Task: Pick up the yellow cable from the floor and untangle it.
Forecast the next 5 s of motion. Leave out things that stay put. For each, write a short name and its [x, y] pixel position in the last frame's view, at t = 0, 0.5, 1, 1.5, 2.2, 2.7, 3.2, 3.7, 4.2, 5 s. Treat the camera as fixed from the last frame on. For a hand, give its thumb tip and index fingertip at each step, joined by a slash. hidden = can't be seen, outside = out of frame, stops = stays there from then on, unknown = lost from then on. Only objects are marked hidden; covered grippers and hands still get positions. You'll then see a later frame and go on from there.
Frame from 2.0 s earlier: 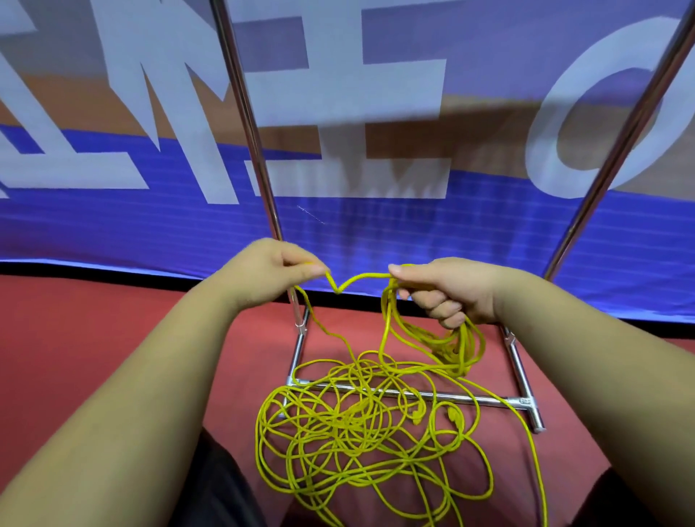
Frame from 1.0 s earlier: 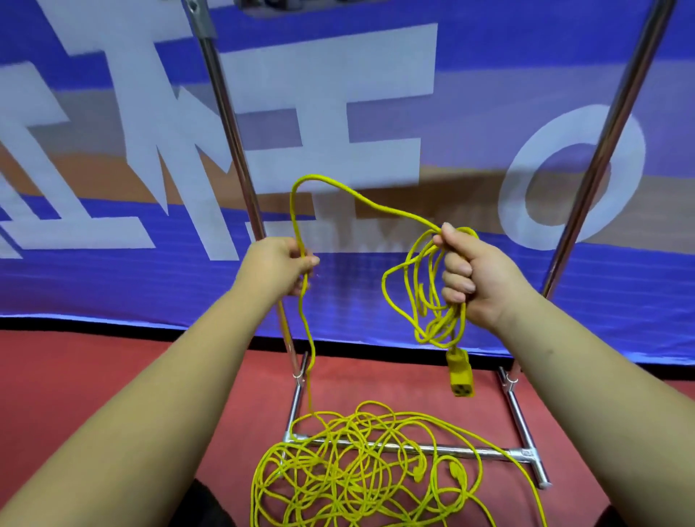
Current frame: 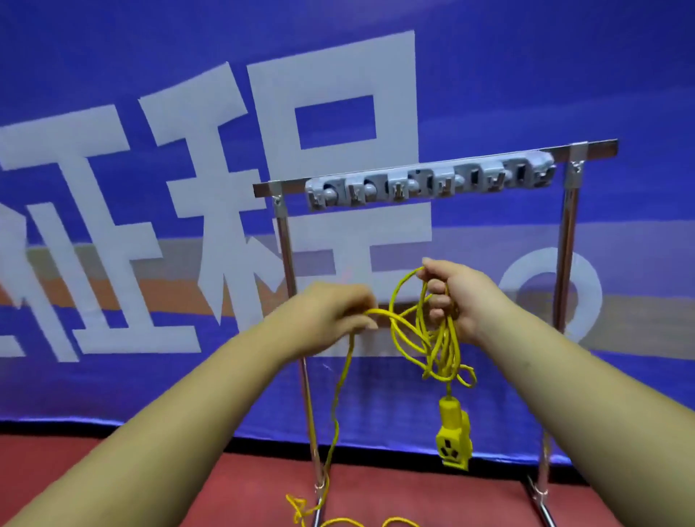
yellow extension cable: [440, 353] [456, 490] [431, 486] [419, 491] [436, 491] [437, 487] [439, 483] [457, 501] [430, 503] [420, 501]
left hand: [369, 321]/[372, 313] [416, 453]/[414, 428] [397, 424]/[376, 395] [378, 418]/[383, 416] [417, 416]/[401, 414] unknown
right hand: [423, 260]/[421, 273] [422, 411]/[416, 420] [396, 404]/[402, 422] [392, 389]/[403, 412] [424, 373]/[426, 392] unknown

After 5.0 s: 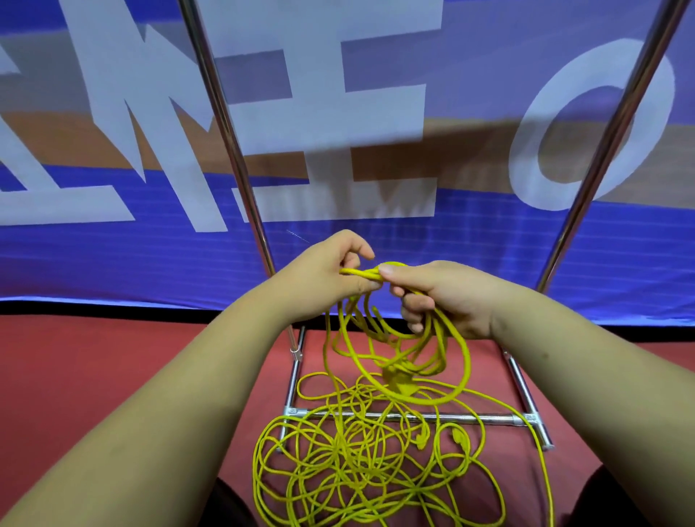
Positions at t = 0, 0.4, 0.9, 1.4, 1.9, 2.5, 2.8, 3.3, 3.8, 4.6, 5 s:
yellow extension cable: [400, 375] [412, 367] [425, 365] [433, 344] [444, 315] [465, 328] [444, 346] [461, 296] [489, 289] [462, 321] [483, 302]
left hand: [376, 285]/[370, 258] [365, 286]/[359, 283] [356, 265]/[349, 269] [357, 315]/[356, 306] [366, 381]/[366, 383] [377, 261]/[390, 263] [399, 267]/[387, 284] [340, 377]/[309, 388] [285, 436]/[280, 425] [439, 410]/[436, 384] [417, 400]/[408, 415]
right hand: [377, 270]/[395, 294] [394, 249]/[413, 270] [402, 260]/[416, 285] [417, 229]/[433, 251] [472, 188]/[479, 212] [444, 215]/[457, 244] [404, 253]/[410, 272] [502, 192]/[503, 206] [546, 192]/[540, 207] [508, 175]/[507, 201] [540, 165]/[535, 189]

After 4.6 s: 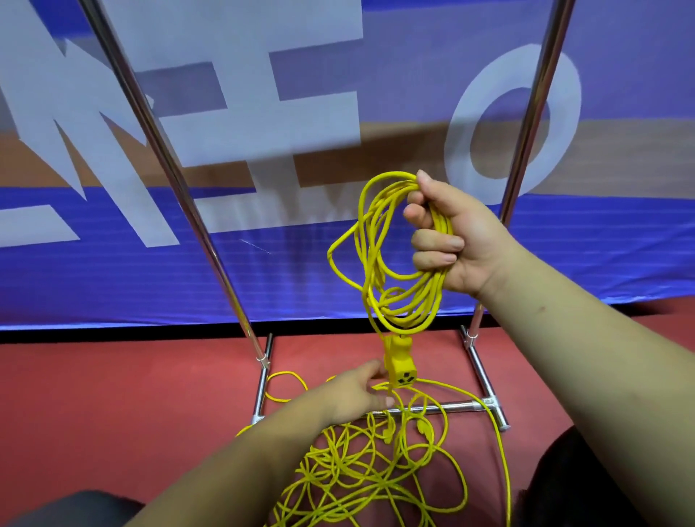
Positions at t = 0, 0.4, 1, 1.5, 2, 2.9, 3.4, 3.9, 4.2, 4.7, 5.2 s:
yellow extension cable: [400, 317] [420, 297] [422, 320] [385, 390] [375, 392] [381, 342] [384, 269] [312, 142] [280, 86] [327, 283] [360, 358]
left hand: [391, 404]/[390, 378] [373, 396]/[364, 412] [390, 334]/[379, 332] [369, 330]/[362, 298] [288, 284]/[303, 276] [282, 412]/[299, 414] [276, 259]/[280, 254] outside unknown
right hand: [419, 177]/[418, 202] [452, 166]/[447, 189] [396, 226]/[399, 231] [349, 304]/[351, 315] [326, 286]/[342, 321] [359, 230]/[374, 255] [381, 137]/[386, 174] outside outside [309, 133]/[304, 166] [359, 235]/[354, 255]

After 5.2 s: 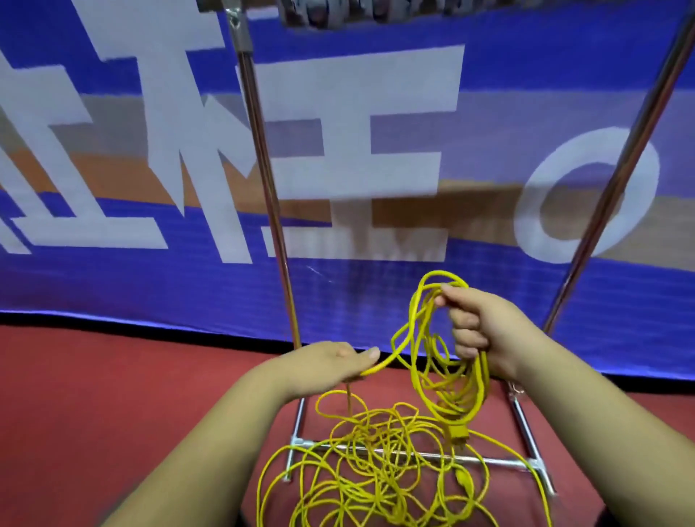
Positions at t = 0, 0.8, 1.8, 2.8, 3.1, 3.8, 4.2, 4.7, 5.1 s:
yellow extension cable: [440, 402] [458, 359] [459, 376] [482, 373] [465, 387] [442, 439] [445, 399] [471, 375] [454, 371]
left hand: [381, 350]/[354, 384] [358, 451]/[354, 465] [338, 409]/[340, 407] [358, 439]/[361, 436] [420, 418]/[427, 412] [407, 351]/[390, 337] [351, 370]/[335, 382] [302, 347]/[320, 344] [351, 442]/[344, 448]
right hand: [444, 287]/[439, 304] [496, 253]/[489, 268] [488, 276]/[496, 289] [501, 277]/[503, 292] [455, 291]/[463, 301] [405, 337]/[421, 365] [466, 293]/[474, 311] [504, 271]/[506, 294] [486, 274]/[490, 290]

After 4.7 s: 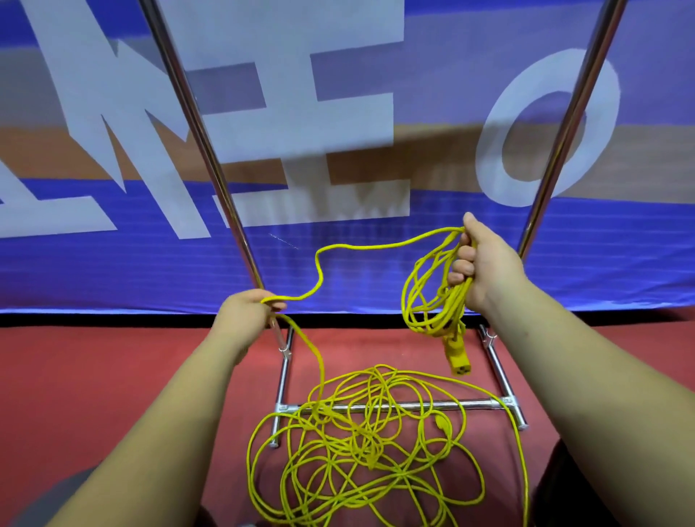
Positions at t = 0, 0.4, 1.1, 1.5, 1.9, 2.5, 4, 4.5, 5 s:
yellow extension cable: [434, 324] [417, 322] [402, 341] [423, 329] [433, 313] [443, 311] [381, 395] [392, 364] [412, 308]
left hand: [265, 315]/[283, 310] [323, 401]/[317, 408] [378, 350]/[373, 332] [313, 284]/[328, 281] [298, 303]/[279, 314] [305, 334]/[290, 337] [335, 295]/[327, 305] [338, 344]/[315, 340] [307, 357]/[292, 356]
right hand: [462, 215]/[465, 239] [443, 220]/[446, 236] [423, 215]/[428, 235] [437, 211]/[443, 229] [464, 209]/[473, 223] [475, 220]/[475, 230] [357, 309]/[374, 330] [391, 256]/[401, 273] [452, 211]/[458, 225]

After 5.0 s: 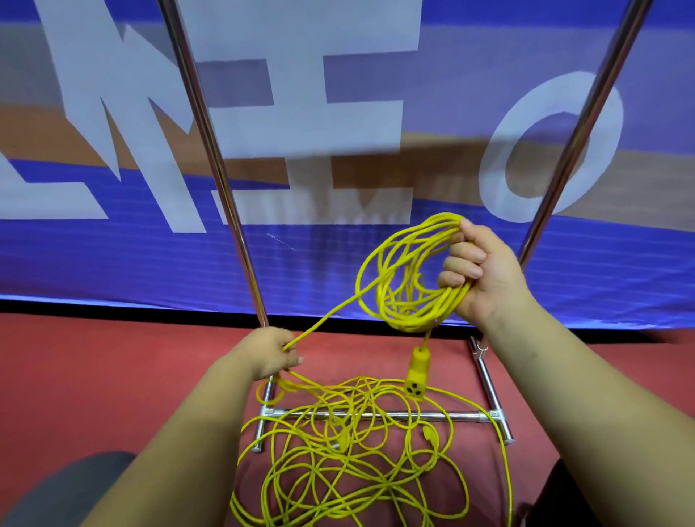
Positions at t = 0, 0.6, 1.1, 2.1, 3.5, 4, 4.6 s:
yellow extension cable: [410, 317] [430, 322] [411, 327] [387, 402] [415, 397] [421, 327] [412, 327]
left hand: [299, 362]/[284, 360] [282, 217]/[294, 226] [298, 173]/[301, 184] [351, 348]/[331, 349] [278, 334]/[270, 335] [266, 354]/[262, 359] [306, 397]/[290, 401]
right hand: [458, 222]/[463, 237] [445, 230]/[447, 243] [426, 234]/[428, 247] [362, 301]/[372, 310] [407, 279]/[407, 304] [461, 234]/[463, 247] [451, 225]/[447, 241]

